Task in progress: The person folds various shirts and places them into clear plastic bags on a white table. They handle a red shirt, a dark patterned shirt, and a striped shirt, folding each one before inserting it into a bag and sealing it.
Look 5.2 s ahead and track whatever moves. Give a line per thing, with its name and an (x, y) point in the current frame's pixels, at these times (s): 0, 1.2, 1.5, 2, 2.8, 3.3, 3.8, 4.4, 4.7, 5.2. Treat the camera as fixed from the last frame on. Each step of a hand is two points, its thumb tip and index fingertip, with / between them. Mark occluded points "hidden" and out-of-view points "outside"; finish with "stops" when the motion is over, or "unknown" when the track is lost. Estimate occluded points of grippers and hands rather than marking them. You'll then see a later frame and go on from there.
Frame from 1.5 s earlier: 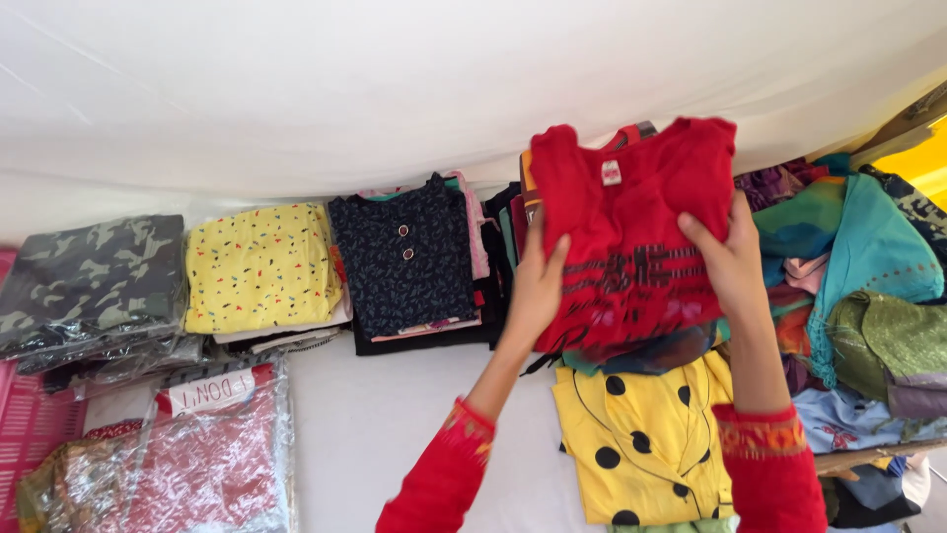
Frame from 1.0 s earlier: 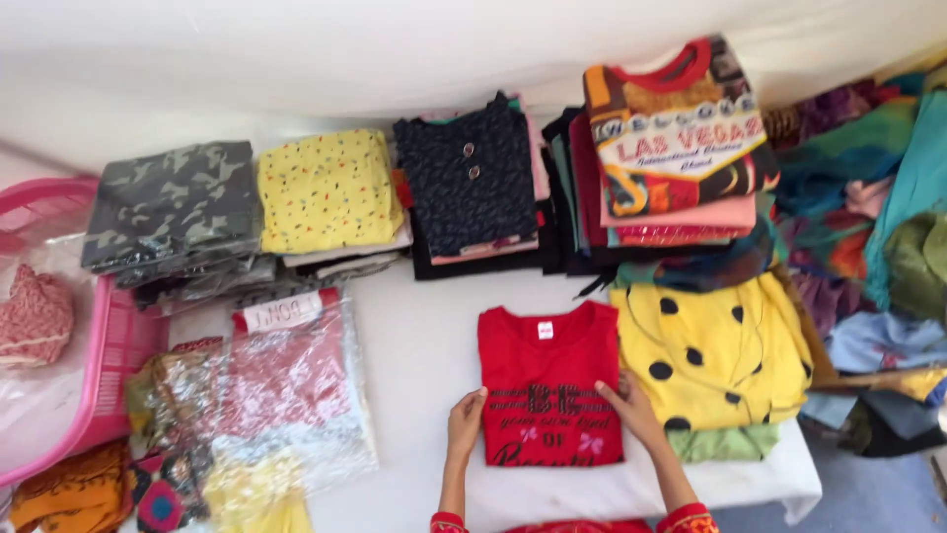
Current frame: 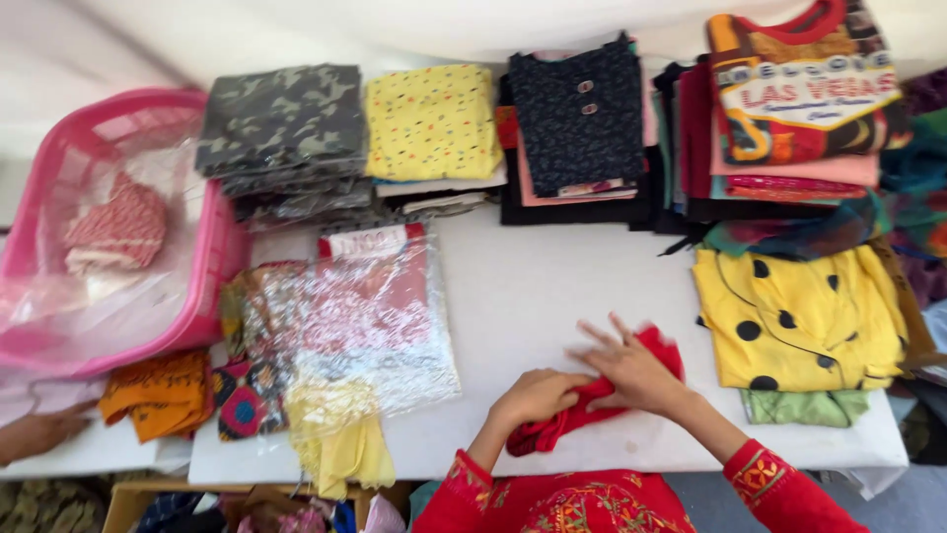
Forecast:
red printed T-shirt: (599, 392) (751, 349) (769, 353) (713, 341) (722, 327) (698, 306) (606, 325) (598, 308) (597, 329) (576, 309)
crinkled clear plastic bag: (355, 338) (535, 312) (530, 322) (532, 319) (530, 311) (541, 310) (561, 321) (560, 316) (562, 329) (560, 318)
left hand: (573, 393)/(588, 374) (618, 334)/(611, 318) (612, 339)/(599, 310) (600, 316)/(601, 312) (619, 313)/(622, 303) (628, 312)/(629, 299) (656, 329)/(653, 311) (661, 346)/(661, 330) (666, 359)/(662, 341) (656, 353)/(657, 336)
right hand: (587, 406)/(568, 353) (754, 365)/(770, 354) (772, 364)/(782, 352) (732, 355)/(720, 329) (736, 333)/(691, 304) (694, 303)/(667, 292) (633, 348)/(613, 332) (623, 337)/(601, 312) (609, 381)/(581, 368) (556, 348)/(543, 304)

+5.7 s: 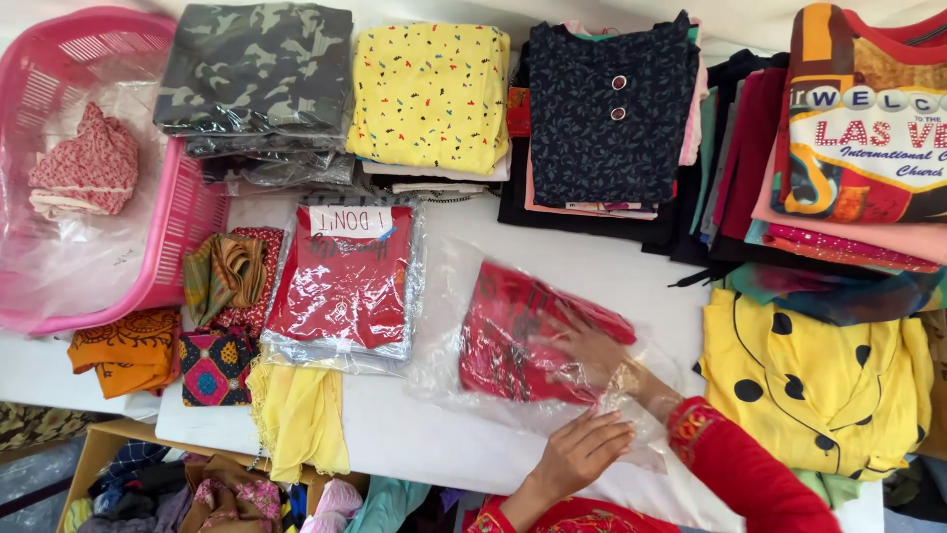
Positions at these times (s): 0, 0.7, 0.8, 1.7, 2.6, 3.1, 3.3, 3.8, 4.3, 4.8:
red printed T-shirt: (542, 338) (535, 339) (533, 340) (501, 325) (497, 336) (529, 316) (524, 322) (532, 317) (556, 325) (558, 298)
crinkled clear plastic bag: (542, 346) (546, 349) (545, 349) (538, 345) (537, 354) (548, 349) (542, 359) (562, 365) (565, 358) (550, 302)
left hand: (628, 449)/(630, 433) (631, 445)/(638, 415) (632, 446)/(639, 413) (545, 401)/(521, 361) (581, 400)/(550, 359) (552, 426)/(528, 379) (524, 436)/(469, 413) (509, 444)/(508, 433) (479, 462)/(448, 398) (454, 391)/(450, 389)
right hand: (548, 379)/(531, 339) (603, 385)/(584, 366) (560, 381)/(544, 347) (502, 372)/(480, 313) (537, 347)/(527, 312) (626, 371)/(632, 334) (625, 386)/(632, 353) (645, 336)/(639, 333) (677, 349)/(674, 328) (665, 346)/(669, 345)

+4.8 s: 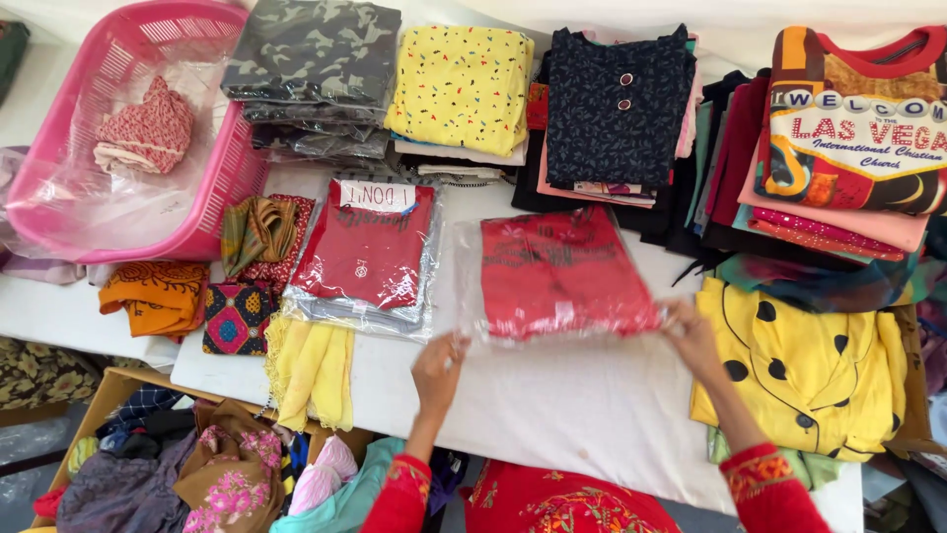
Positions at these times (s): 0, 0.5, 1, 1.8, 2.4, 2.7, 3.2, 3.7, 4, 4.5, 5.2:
red printed T-shirt: (562, 274) (550, 305) (542, 312) (538, 311) (537, 312) (536, 310) (537, 309) (543, 318) (542, 324) (479, 287) (339, 239)
crinkled clear plastic bag: (555, 277) (541, 307) (539, 317) (535, 316) (532, 317) (532, 313) (533, 312) (537, 320) (536, 327) (473, 288) (332, 241)
left hand: (462, 350)/(459, 347) (467, 376)/(464, 369) (528, 354)/(510, 320) (525, 362)/(505, 328) (517, 297)/(505, 268) (515, 294)/(500, 266) (481, 294)/(466, 277) (463, 377)/(445, 371) (461, 375)/(449, 356) (389, 334)/(381, 320) (331, 227)/(313, 199)
right hand: (656, 328)/(660, 326) (621, 354)/(622, 351) (562, 341)/(580, 302) (552, 345)/(564, 303) (542, 293)/(558, 256) (537, 292)/(551, 255) (563, 285)/(574, 265) (620, 352)/(621, 330) (607, 346)/(618, 341) (547, 330)/(562, 313) (371, 277)/(386, 243)

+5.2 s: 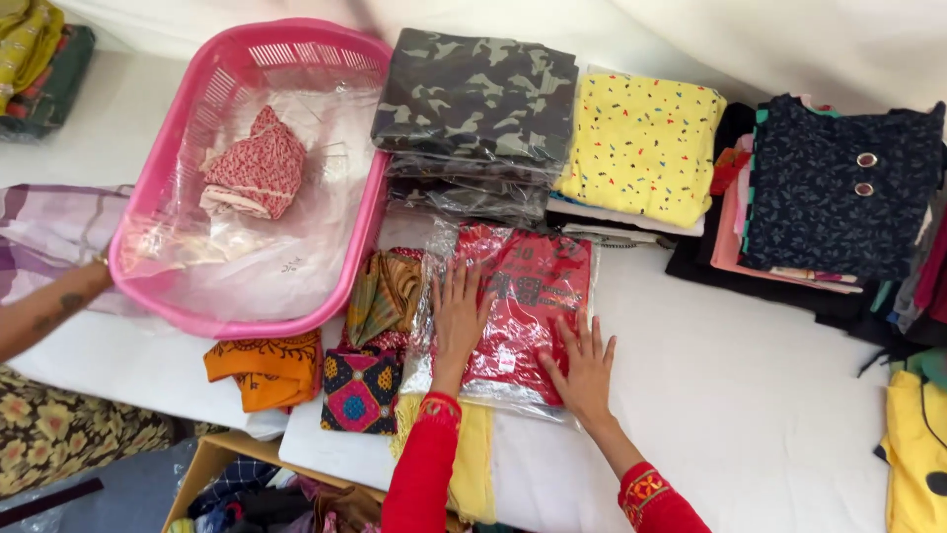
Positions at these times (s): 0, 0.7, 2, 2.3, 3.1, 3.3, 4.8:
red printed T-shirt: (518, 314) (529, 314) (556, 327) (512, 322) (523, 318) stops
crinkled clear plastic bag: (507, 315) (518, 317) (547, 328) (502, 324) (514, 320) stops
left hand: (491, 291)/(473, 258) (500, 277)/(479, 243) (464, 375)/(456, 381) (427, 378)/(416, 375) (281, 308)/(280, 308) (294, 285)/(290, 273) (326, 277)/(310, 273)
right hand: (542, 355)/(563, 315) (541, 360)/(560, 322) (603, 354)/(615, 337) (553, 347)/(574, 324) (622, 392)/(650, 362) (667, 417)/(690, 393) (657, 423)/(674, 399)

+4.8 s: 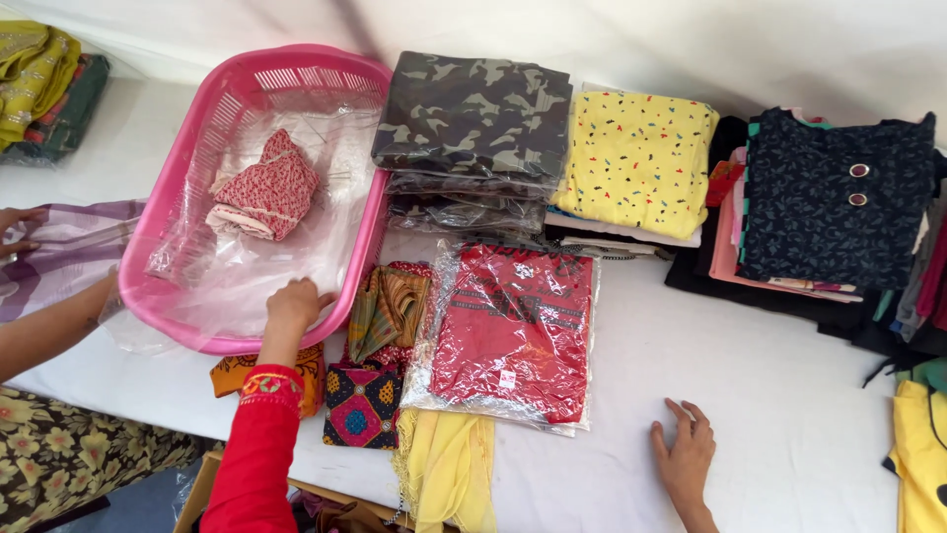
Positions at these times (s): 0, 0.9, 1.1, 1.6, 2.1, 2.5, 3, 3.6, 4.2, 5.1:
smooth clear plastic bag: (266, 244) (400, 275) (544, 371) (663, 482) (801, 442) (806, 443) (774, 419) (838, 441) (877, 465) (869, 456)
left hand: (330, 294)/(314, 291) (483, 319)/(471, 271) (670, 453)/(661, 434) outside outside/(757, 470) (683, 501)/(703, 434) (762, 447)/(767, 395) (772, 510)/(784, 444) (842, 471)/(841, 428) (823, 446)/(813, 403)
right hand: (655, 427)/(671, 402) (669, 415)/(672, 398) (725, 425)/(708, 397) (712, 468)/(706, 460) (884, 479)/(945, 466) (866, 491)/(867, 458) (819, 495)/(834, 481) (838, 472)/(852, 440) (836, 529)/(848, 478) (931, 416)/(937, 398)

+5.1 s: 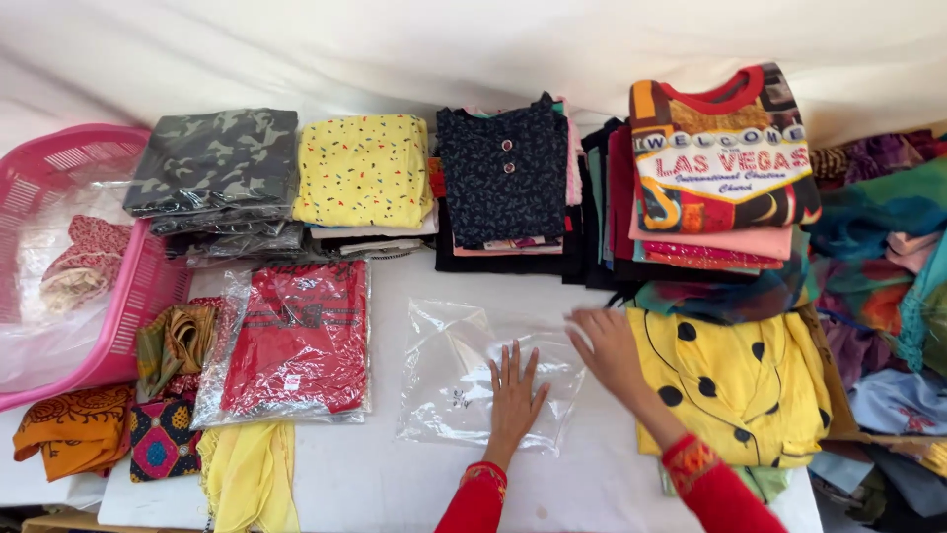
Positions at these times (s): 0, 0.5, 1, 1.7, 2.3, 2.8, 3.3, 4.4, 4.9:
smooth clear plastic bag: (488, 375) (477, 368) (502, 354) (502, 354) (502, 354) (502, 354) (502, 354) (484, 347) (457, 364)
navy patterned buttoned shirt: (503, 173) (503, 173) (499, 176) (507, 173) (523, 165) (501, 165) (539, 347) (605, 326) (609, 356)
left hand: (548, 383)/(533, 348) (539, 383)/(524, 356) (465, 188)/(436, 188) (476, 195)/(456, 171) (562, 188)/(532, 141) (495, 174)/(476, 146) (526, 375)/(538, 342) (536, 389)/(519, 357) (550, 393)/(550, 363)
right hand: (570, 334)/(571, 318) (499, 351)/(500, 339) (524, 355)/(539, 324) (524, 356)/(538, 326) (534, 370)/(540, 333) (530, 355)/(543, 327) (600, 349)/(608, 329) (610, 342)/(617, 311) (614, 372)/(617, 338)

